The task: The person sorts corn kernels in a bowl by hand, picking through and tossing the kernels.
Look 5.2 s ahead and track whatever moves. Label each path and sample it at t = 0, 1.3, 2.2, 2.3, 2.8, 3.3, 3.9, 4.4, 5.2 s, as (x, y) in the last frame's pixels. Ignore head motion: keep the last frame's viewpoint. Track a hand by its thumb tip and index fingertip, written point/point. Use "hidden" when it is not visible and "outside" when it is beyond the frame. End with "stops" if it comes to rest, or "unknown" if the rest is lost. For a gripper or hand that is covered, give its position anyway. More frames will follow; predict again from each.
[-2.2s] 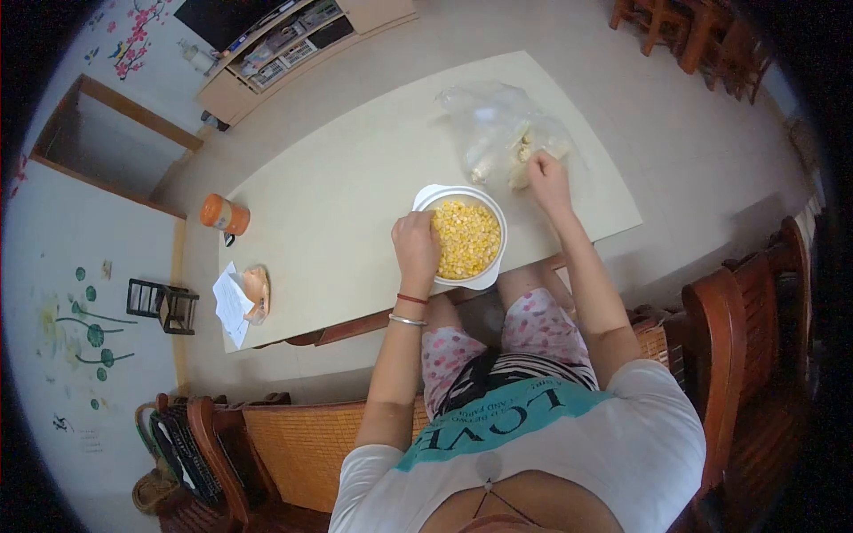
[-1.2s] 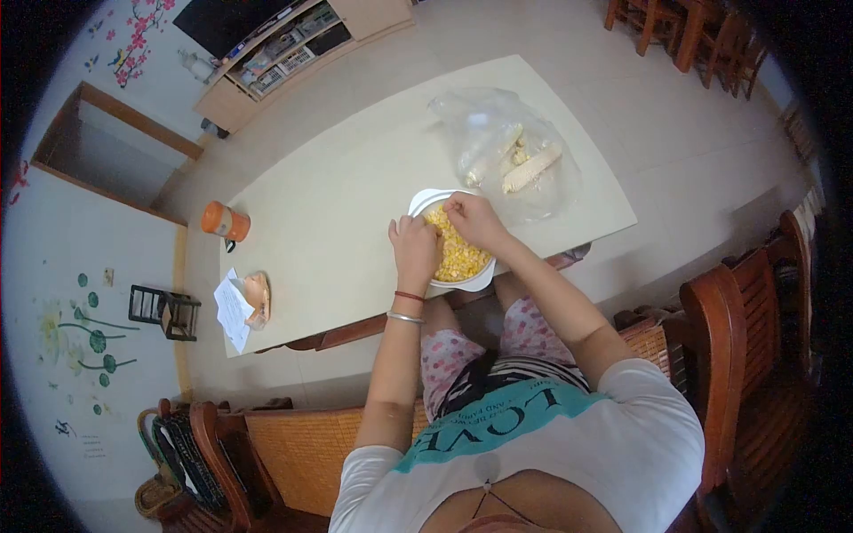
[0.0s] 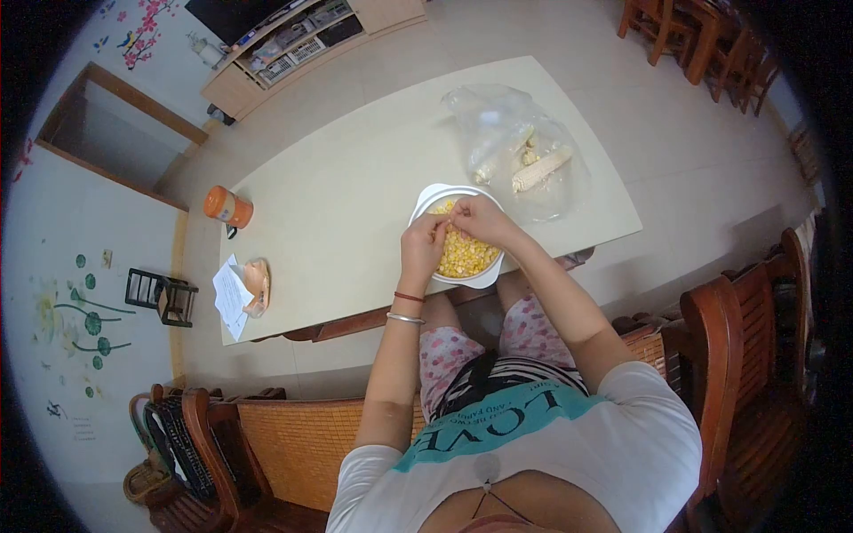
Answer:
left hand: (444, 224)/(444, 220) (436, 224)/(438, 219) (475, 252)/(471, 238) (457, 252)/(454, 241) (446, 241)/(442, 236) (452, 230)/(447, 226) stops
right hand: (454, 218)/(455, 223) (552, 167)/(555, 168) (487, 205)/(484, 202) (488, 205)/(483, 202) (489, 207)/(485, 204) (473, 215)/(473, 212) (459, 230)/(461, 225) stops

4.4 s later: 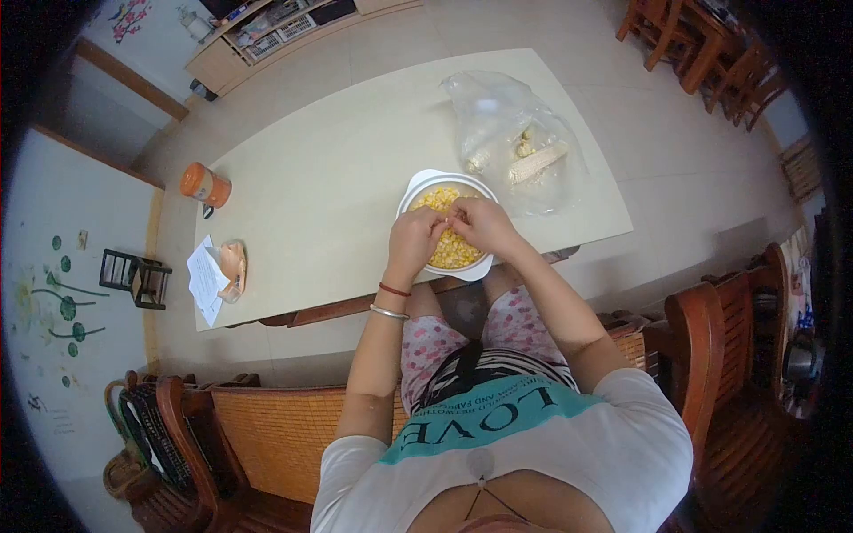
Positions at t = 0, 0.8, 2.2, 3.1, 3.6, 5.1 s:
right hand: (451, 221)/(456, 217) (456, 218)/(461, 216) (457, 205)/(457, 204) (446, 213)/(446, 217) stops

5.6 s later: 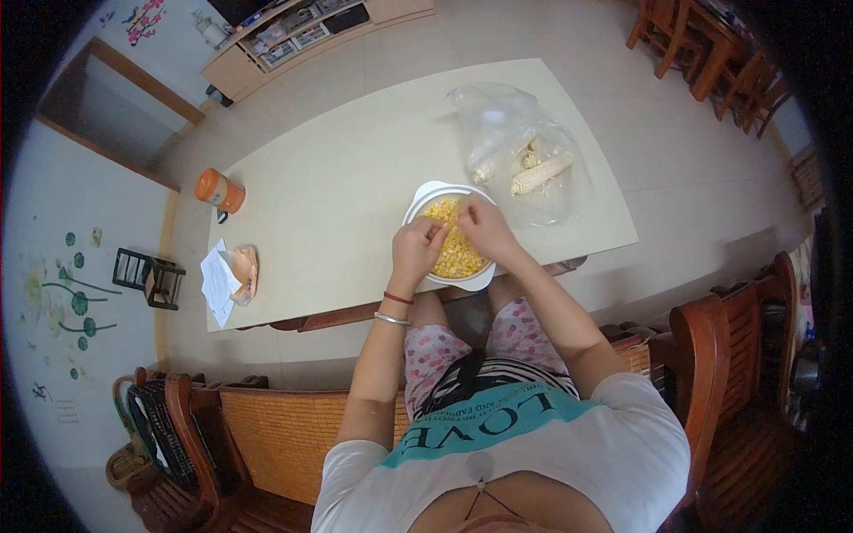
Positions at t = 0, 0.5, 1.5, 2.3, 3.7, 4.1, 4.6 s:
left hand: (446, 229)/(439, 229) (443, 228)/(437, 228) (450, 223)/(448, 219) (450, 226)/(445, 223) (438, 217)/(443, 216) stops
right hand: (461, 214)/(464, 215) (557, 174)/(559, 174) (458, 214)/(458, 219) (455, 224)/(457, 229) (510, 187)/(506, 196) (548, 180)/(550, 180) (453, 218)/(453, 218)

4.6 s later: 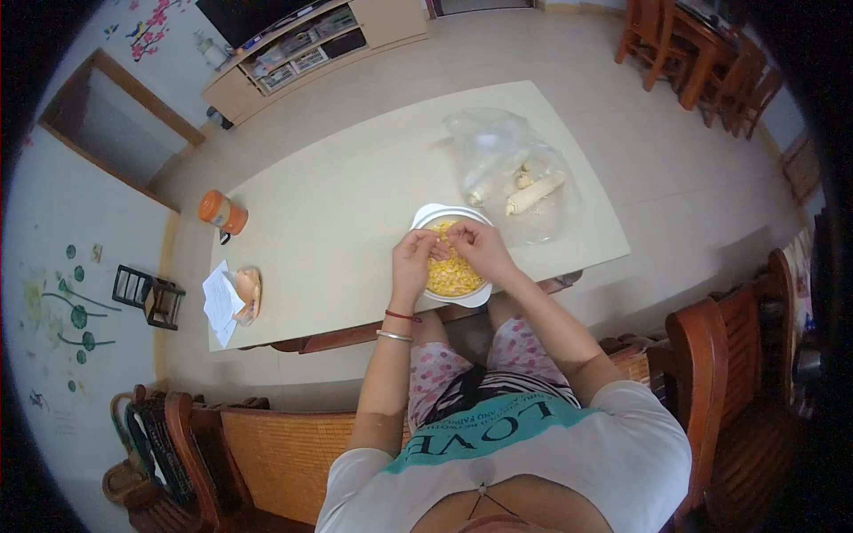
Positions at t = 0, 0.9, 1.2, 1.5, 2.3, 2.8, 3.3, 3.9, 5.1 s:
left hand: (432, 236)/(438, 238) (440, 239)/(445, 243) (441, 238)/(445, 242) (437, 240)/(430, 237) (443, 274)/(440, 260) (485, 260)/(482, 244) (465, 273)/(460, 263) (429, 248)/(440, 244) (433, 243)/(440, 232)
right hand: (452, 238)/(452, 238) (449, 243)/(448, 247) (451, 244)/(449, 247) (526, 207)/(525, 199) (490, 214)/(483, 212) (481, 217)/(474, 218) (472, 224)/(468, 224) (490, 218)/(482, 215) (468, 267)/(470, 260)

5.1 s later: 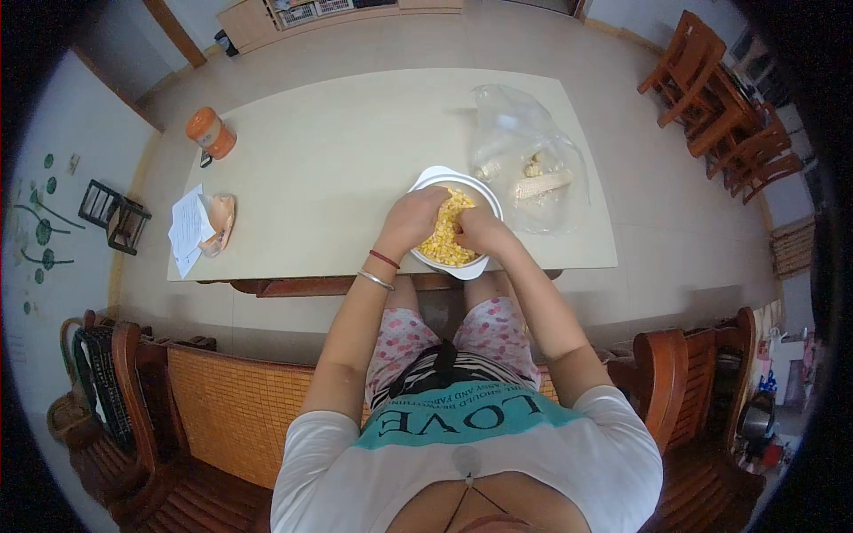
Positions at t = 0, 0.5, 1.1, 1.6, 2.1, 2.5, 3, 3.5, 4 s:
left hand: (436, 206)/(446, 197) (457, 204)/(459, 196) (449, 201)/(449, 194) (459, 224)/(461, 220) (450, 234)/(453, 234) (454, 230)/(458, 227) (454, 205)/(453, 200) (455, 208)/(454, 204) (448, 197)/(446, 194)
right hand: (462, 240)/(464, 233) (458, 202)/(458, 211) (457, 203)/(456, 211) (481, 199)/(482, 195) (487, 206)/(484, 202) (482, 208)/(482, 205) (461, 204)/(458, 208) (462, 208)/(459, 210) (555, 183)/(549, 188)

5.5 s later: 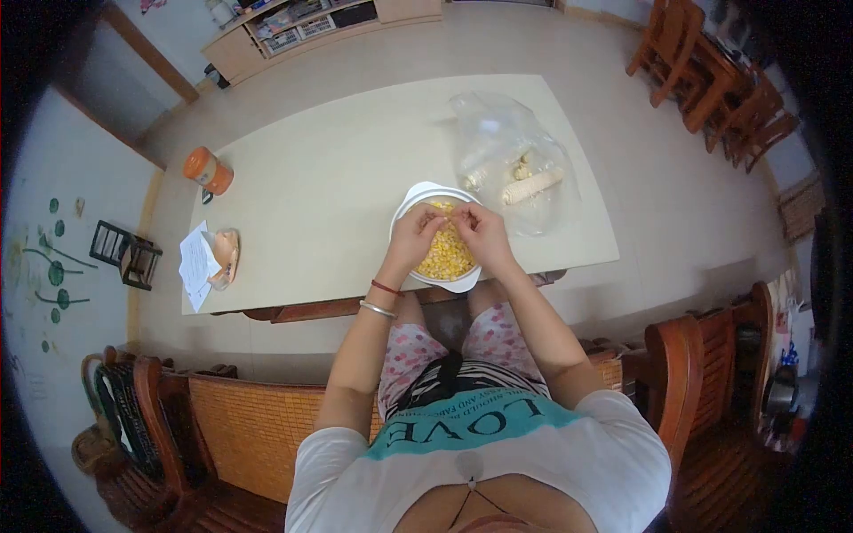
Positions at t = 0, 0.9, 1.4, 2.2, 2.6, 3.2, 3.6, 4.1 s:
left hand: (443, 220)/(442, 219) (439, 223)/(436, 219) (438, 222)/(437, 218) (439, 223)/(438, 219) (438, 218)/(445, 211) (444, 238)/(446, 237) (456, 240)/(458, 244) (452, 232)/(459, 228)
right hand: (457, 219)/(456, 214) (452, 227)/(454, 225) (450, 224)/(453, 225) (484, 212)/(479, 212) (544, 190)/(547, 192) (543, 195)/(545, 196) (540, 197)/(543, 198) (523, 200)/(523, 195)

